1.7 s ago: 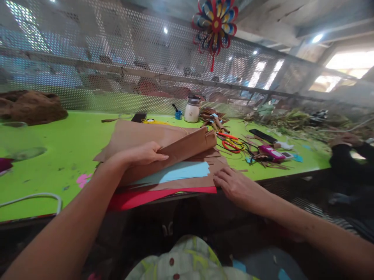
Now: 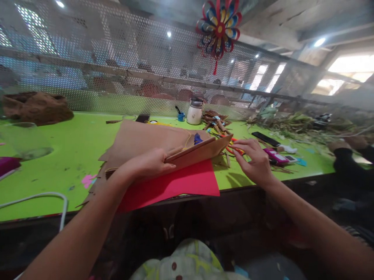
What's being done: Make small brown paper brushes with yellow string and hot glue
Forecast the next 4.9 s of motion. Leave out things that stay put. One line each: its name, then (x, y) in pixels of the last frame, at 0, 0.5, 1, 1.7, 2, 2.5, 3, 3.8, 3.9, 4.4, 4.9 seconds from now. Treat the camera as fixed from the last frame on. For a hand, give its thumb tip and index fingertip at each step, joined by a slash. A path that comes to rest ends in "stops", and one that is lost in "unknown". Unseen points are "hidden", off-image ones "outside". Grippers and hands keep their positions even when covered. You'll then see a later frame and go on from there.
light blue paper strips: (182, 173) (182, 173) (182, 173) (182, 173) (182, 173) (182, 173) (179, 173) (174, 162) (179, 158) stops
small brown paper piece: hidden hidden hidden hidden hidden hidden hidden (196, 163) (196, 163) (195, 163) (204, 173)
large brown paper sheet: (202, 154) (200, 180) (200, 184) (198, 180) stops
left hand: (177, 166)/(169, 171) (178, 159)/(167, 169) (175, 155)/(165, 165) (173, 152)/(163, 164) (172, 152)/(163, 163) (172, 154)/(161, 165) (173, 153)/(162, 164) (174, 158)/(167, 161) (174, 163)/(165, 162) (168, 162)/(160, 165) (169, 163)/(159, 166)
right hand: (234, 154)/(229, 149) (239, 158)/(236, 155) (216, 166)/(215, 165) (217, 166)/(213, 167) (213, 165)/(214, 164) (211, 168)/(205, 164) (206, 167)/(199, 163) (197, 151)/(197, 153) (196, 148)/(197, 150) (206, 154)/(210, 156) (223, 174)/(216, 173)

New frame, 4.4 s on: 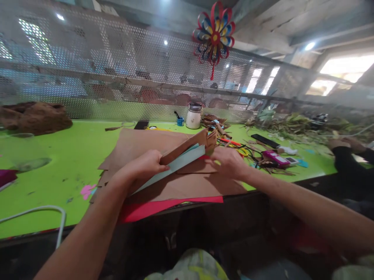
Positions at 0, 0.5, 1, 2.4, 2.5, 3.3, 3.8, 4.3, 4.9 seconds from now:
stack of brown paper sheets: (159, 145) (159, 146) (162, 150) (166, 161) stops
small brown paper piece: (197, 168) (206, 178) (214, 176) (175, 179) (176, 184) (164, 175) (166, 183) (163, 187) (161, 186)
folded brown paper bundle: hidden hidden (167, 156) (155, 163) (155, 165) (148, 163) (145, 169) (143, 169) (141, 160)
left hand: (169, 169)/(161, 172) (171, 169)/(160, 173) (177, 183)/(171, 184) (151, 168)/(151, 170) (152, 166)/(149, 171) (145, 165)/(146, 167) (138, 176)/(140, 176) (139, 173)/(140, 174) (141, 166)/(138, 168)
right hand: (207, 159)/(212, 161) (225, 179)/(218, 178) (244, 175)/(236, 172) (196, 189)/(191, 190) (197, 192)/(195, 193) (172, 189)/(170, 191) (188, 183)/(179, 181) (173, 193)/(168, 187) (177, 202)/(165, 201)

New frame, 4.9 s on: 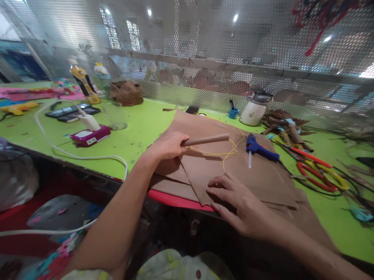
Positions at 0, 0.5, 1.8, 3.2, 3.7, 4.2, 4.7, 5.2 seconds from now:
small brown paper piece: (203, 177) (205, 172) (226, 166) (217, 146) (222, 142) (225, 143) (239, 134) (203, 158)
folded brown paper bundle: (188, 143) (190, 134) (195, 147) (199, 154) (197, 153) (196, 152) (197, 142) (216, 121)
left hand: (187, 149)/(183, 150) (190, 142)/(188, 141) (195, 148)/(199, 147) (216, 151)/(214, 160) (208, 138)/(209, 136) (186, 155)/(188, 154) (188, 149)/(187, 148) (204, 133)/(209, 132)
right hand: (219, 205)/(206, 197) (223, 169)/(216, 156) (236, 159)/(234, 154) (224, 153)/(226, 160) (228, 151)/(232, 162) (233, 147)/(233, 157) (246, 146)/(243, 152) (214, 163)/(217, 172)

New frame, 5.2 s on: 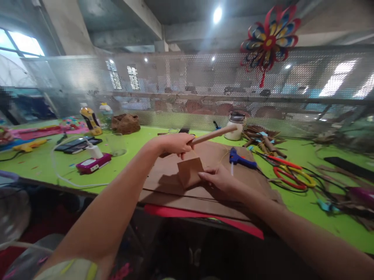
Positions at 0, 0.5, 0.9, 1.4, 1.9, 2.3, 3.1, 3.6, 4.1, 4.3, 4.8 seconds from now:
small brown paper piece: (191, 172) (206, 168) (206, 176) (201, 183) (204, 185) (207, 186) (209, 193) stops
folded brown paper bundle: (196, 142) (191, 159) (198, 147) (201, 143) (204, 146) (199, 164) (199, 164) (200, 172) (197, 175) stops
yellow string: hidden hidden hidden (217, 163) (215, 166) (209, 174) (217, 170) (242, 181) (249, 180) (250, 181) (220, 183)
left hand: (188, 151)/(193, 150) (184, 166)/(192, 166) (200, 155)/(203, 153) (205, 152)/(207, 150) (205, 156)/(211, 153) (197, 174)/(201, 176) (199, 172)/(201, 172) (200, 182)/(205, 173) (195, 177)/(201, 170) (193, 178)/(201, 170) (195, 175)/(202, 171)
right hand: (199, 175)/(204, 183) (214, 177)/(214, 185) (216, 182)/(219, 193) (212, 187)/(215, 195) (214, 189)/(209, 193) (222, 190)/(216, 190) (216, 174)/(214, 180) (246, 178)/(249, 189) (256, 184)/(264, 194) (264, 180)/(263, 181) (212, 180)/(203, 172)

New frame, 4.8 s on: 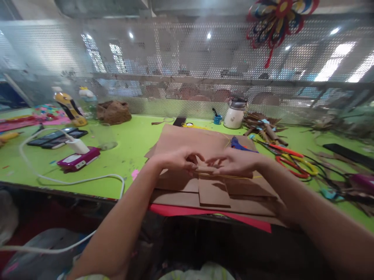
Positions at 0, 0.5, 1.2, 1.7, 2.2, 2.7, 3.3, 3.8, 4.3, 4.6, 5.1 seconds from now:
yellow string: (225, 177) (206, 175) (210, 174) (241, 176) (245, 178) (239, 178) (238, 173) (240, 174) (239, 168) (220, 172) (217, 179)
left hand: (197, 169)/(204, 164) (198, 156)/(201, 157) (204, 166)/(205, 167) (199, 169)/(199, 169) (200, 173)/(199, 173) (198, 173)/(197, 172) (200, 168)/(197, 167) (199, 167)/(196, 168) (196, 166)/(193, 167) (196, 167)/(192, 168) (195, 169)/(193, 169)
right hand: (216, 174)/(205, 166) (214, 171)/(216, 175) (215, 168)/(211, 169) (224, 167)/(227, 172) (225, 172)/(221, 174) (223, 169)/(225, 172) (230, 166)/(228, 169) (235, 169)/(226, 168) (247, 162)/(241, 160) (232, 173)/(230, 176) (230, 183)/(233, 186)

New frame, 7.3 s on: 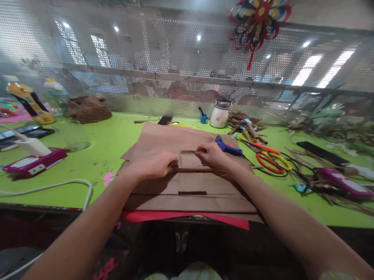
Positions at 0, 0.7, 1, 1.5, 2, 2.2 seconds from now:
right hand: (198, 154)/(197, 156) (206, 173)/(203, 172) (207, 172)/(205, 174) (208, 171)/(205, 174) (202, 166)/(203, 171) (206, 172)/(206, 173)

